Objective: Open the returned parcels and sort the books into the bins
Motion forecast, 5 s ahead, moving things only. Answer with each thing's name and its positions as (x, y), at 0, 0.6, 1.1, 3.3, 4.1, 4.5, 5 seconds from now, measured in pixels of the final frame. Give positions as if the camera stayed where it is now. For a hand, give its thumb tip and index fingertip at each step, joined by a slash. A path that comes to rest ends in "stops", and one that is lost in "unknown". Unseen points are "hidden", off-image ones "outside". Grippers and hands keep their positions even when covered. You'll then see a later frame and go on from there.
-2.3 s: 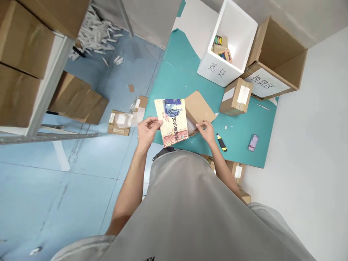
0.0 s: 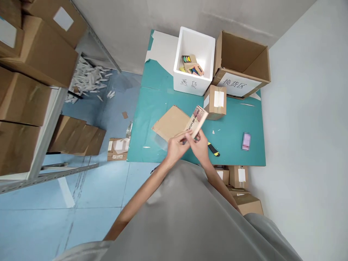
cream book with red and blue cover: (195, 123) (191, 133) (194, 127) (181, 128) (208, 117) (234, 69) (235, 63)
left hand: (195, 140)/(193, 135) (182, 133)/(182, 133) (192, 141)/(192, 135) (188, 128)/(190, 133) (209, 118)/(203, 112) (231, 77)/(224, 77) (183, 112)/(180, 112)
right hand: (188, 133)/(191, 126) (202, 132)/(196, 128) (190, 136)/(192, 126) (184, 136)/(182, 128) (220, 114)/(215, 111) (256, 64)/(247, 65) (219, 109)/(217, 110)

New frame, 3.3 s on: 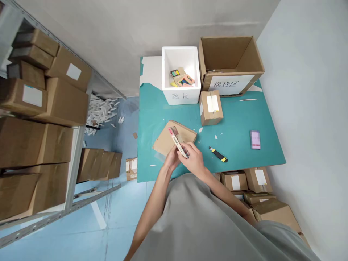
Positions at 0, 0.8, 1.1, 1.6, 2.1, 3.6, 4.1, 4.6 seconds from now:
opened brown cardboard box: (170, 138) (170, 138) (170, 138) (170, 138) (176, 138) (180, 132) (180, 135) (176, 142)
cream book with red and blue cover: (178, 142) (203, 125) (218, 72) (221, 68) stops
bubble wrap sheet: (159, 156) (159, 156) (159, 156) (159, 156) (159, 156) (182, 153) (170, 165) (109, 156)
left hand: (183, 142)/(187, 146) (202, 128)/(196, 121) (215, 81)/(209, 82) (177, 126)/(175, 127) (166, 143)/(166, 142) (180, 150)/(182, 143) (166, 164)/(167, 164) (126, 157)/(129, 154)
right hand: (179, 152)/(177, 144) (212, 121)/(209, 118) (237, 61)/(230, 64) (214, 113)/(213, 115) unknown

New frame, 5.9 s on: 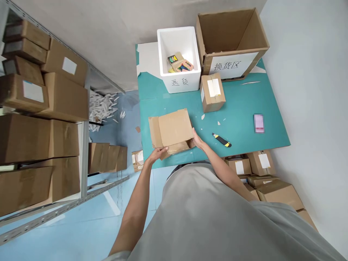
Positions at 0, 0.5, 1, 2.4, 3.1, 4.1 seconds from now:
opened brown cardboard box: (172, 131) (176, 133) (176, 137) (185, 130) (224, 202) outside
left hand: (170, 148)/(168, 151) (176, 148)/(173, 147) unknown

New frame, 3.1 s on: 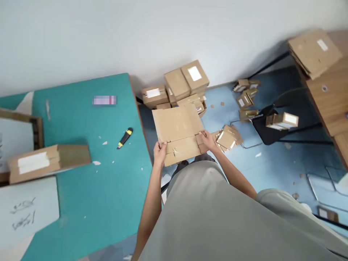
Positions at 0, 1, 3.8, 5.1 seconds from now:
opened brown cardboard box: (179, 133) (227, 139) stops
brown parcel with shiny tape: (177, 84) (177, 84) (168, 86) (100, 209)
left hand: (166, 141)/(165, 142) (230, 132)/(232, 128) (162, 87)/(153, 84) (134, 135)/(133, 130)
right hand: (199, 132)/(203, 136) (256, 152)/(254, 153) (170, 77)/(167, 74) (139, 123)/(139, 123)

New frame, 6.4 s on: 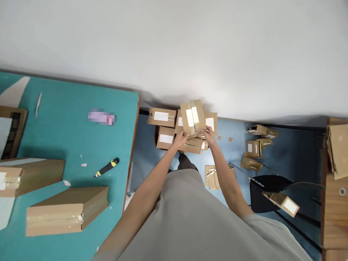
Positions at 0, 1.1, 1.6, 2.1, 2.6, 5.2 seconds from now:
small parcel with several white labels: (27, 176) (27, 176) (27, 176) (27, 176) (27, 176) (21, 168)
brown parcel with shiny tape: (65, 212) (65, 212) (65, 212) (65, 212) (65, 212) outside
taped parcel with split white label: (193, 118) (55, 219) stops
narrow taped brown parcel: (191, 146) (191, 146) (191, 146) (191, 144) (193, 146) outside
left hand: (191, 135)/(190, 134) (71, 239)/(71, 238) (100, 198)/(98, 190) (178, 150)/(178, 147) (182, 148)/(181, 144) outside
right hand: (202, 129)/(204, 125) (62, 233)/(69, 208) (137, 173)/(141, 166) unknown

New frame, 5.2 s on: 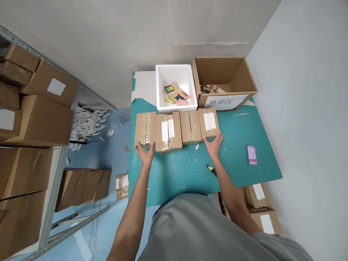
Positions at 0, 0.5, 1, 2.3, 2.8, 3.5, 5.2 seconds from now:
small parcel with several white labels: (209, 123) (210, 123) (224, 154) (182, 170) (183, 172) stops
left hand: (156, 143)/(141, 141) (170, 147)/(162, 138) (174, 175)/(166, 163) (166, 191)/(166, 183) (166, 187)/(166, 181) (162, 188)/(163, 183) (164, 187)/(165, 186)
right hand: (202, 136)/(218, 132) (203, 136)/(217, 130) (222, 176)/(235, 162) (192, 189)/(194, 178) (198, 183)/(197, 176) (202, 183)/(201, 177) (201, 185)/(199, 187)

